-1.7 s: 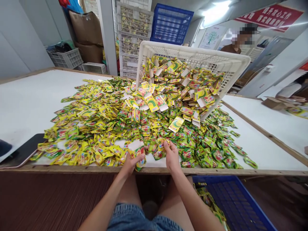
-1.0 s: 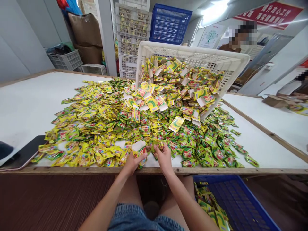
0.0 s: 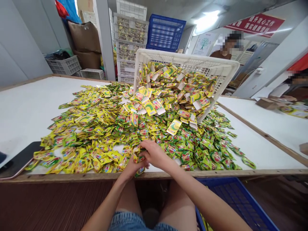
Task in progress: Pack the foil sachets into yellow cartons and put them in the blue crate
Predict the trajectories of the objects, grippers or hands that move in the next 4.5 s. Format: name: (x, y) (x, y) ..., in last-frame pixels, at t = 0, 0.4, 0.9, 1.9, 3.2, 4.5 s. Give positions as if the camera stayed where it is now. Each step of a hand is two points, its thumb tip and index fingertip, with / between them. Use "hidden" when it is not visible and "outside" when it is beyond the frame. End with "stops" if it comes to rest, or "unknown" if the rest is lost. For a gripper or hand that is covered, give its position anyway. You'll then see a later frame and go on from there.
left hand: (149, 162)/(147, 161) (149, 161)/(148, 161) (151, 162)/(149, 161) (152, 165)/(149, 165) (148, 158)/(145, 149) (146, 153)/(146, 152)
right hand: (143, 152)/(141, 150) (143, 149)/(144, 146) (143, 148)/(146, 146) (146, 154)/(146, 149) (150, 155)/(151, 148) (150, 153)/(148, 153)

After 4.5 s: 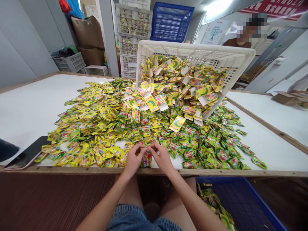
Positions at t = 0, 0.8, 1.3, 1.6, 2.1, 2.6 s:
yellow carton: (177, 123) (177, 123) (184, 121) (185, 126) (189, 127) (191, 131)
left hand: (146, 150)/(147, 149) (147, 156)/(147, 152) (144, 156)/(146, 153) (114, 149)/(105, 137) (119, 140)/(108, 130) (115, 138)/(105, 128)
right hand: (150, 149)/(149, 150) (201, 156)/(198, 152) (173, 132)/(178, 125) (176, 144)/(185, 133) (179, 145)/(190, 134) (182, 146)/(193, 137)

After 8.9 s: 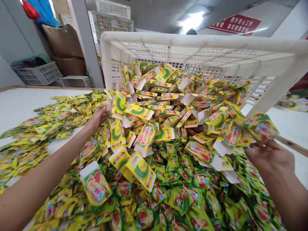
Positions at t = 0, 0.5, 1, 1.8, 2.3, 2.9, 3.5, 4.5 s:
yellow carton: (260, 128) (216, 195) outside outside outside outside outside outside
white plastic crate of cartons: (197, 93) (193, 102) stops
left hand: (105, 107)/(106, 107) outside/(61, 220) outside outside outside outside outside outside

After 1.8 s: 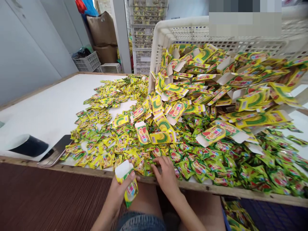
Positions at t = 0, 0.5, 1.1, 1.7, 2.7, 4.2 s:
yellow carton: (128, 184) (148, 194) (149, 201) (128, 178) (135, 180) (148, 180)
bunch of green foil sachets: hidden (158, 168) (162, 170) (160, 160) (155, 161) (154, 165)
left hand: (137, 175)/(132, 165) (153, 182)/(150, 165) (155, 188)/(154, 171) (136, 163)/(135, 157) (143, 173)/(145, 162) (159, 177)/(155, 166)
right hand: (155, 165)/(155, 163) (160, 168)/(159, 164) (157, 173)/(158, 171) (157, 164)/(158, 162) (155, 162)/(155, 162) (157, 164)/(153, 160)

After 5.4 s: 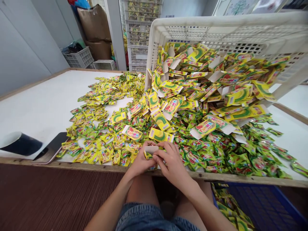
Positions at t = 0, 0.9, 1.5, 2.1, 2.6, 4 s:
yellow carton: (132, 133) (132, 133) (132, 133) (132, 133) (136, 133) (116, 152)
left hand: (159, 159)/(155, 146) (149, 156)/(148, 148) (151, 157)/(153, 154) (149, 160)/(147, 146) (136, 134)/(128, 131) (112, 147)/(109, 143)
right hand: (157, 157)/(155, 156) (160, 156)/(158, 148) (158, 157)/(156, 154) (166, 161)/(162, 156) (245, 193)/(243, 183) (140, 161)/(142, 156)

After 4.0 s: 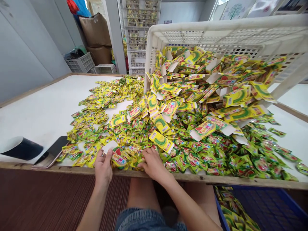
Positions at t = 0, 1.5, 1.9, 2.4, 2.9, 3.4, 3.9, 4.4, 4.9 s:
yellow carton: (116, 156) (148, 162) (148, 161) (149, 160) (151, 159) (156, 155) (151, 158) (152, 158) (152, 162)
bunch of green foil sachets: (141, 159) (147, 147) (148, 148) (148, 149) (153, 150) hidden hidden hidden hidden
left hand: (112, 150)/(109, 146) (158, 157)/(155, 151) (158, 159)/(157, 152) (157, 160)/(157, 153) (161, 160)/(159, 152) (162, 158)/(159, 148) (152, 159)/(143, 148) (147, 160)/(149, 156) (148, 161)/(150, 157)
right hand: (140, 164)/(142, 159) (150, 148)/(148, 145) (153, 148)/(155, 147) (149, 151)/(151, 149) (157, 149)/(158, 146) (159, 157)/(159, 160) (159, 162)/(159, 154) (157, 157)/(154, 158) (156, 160)/(153, 156)

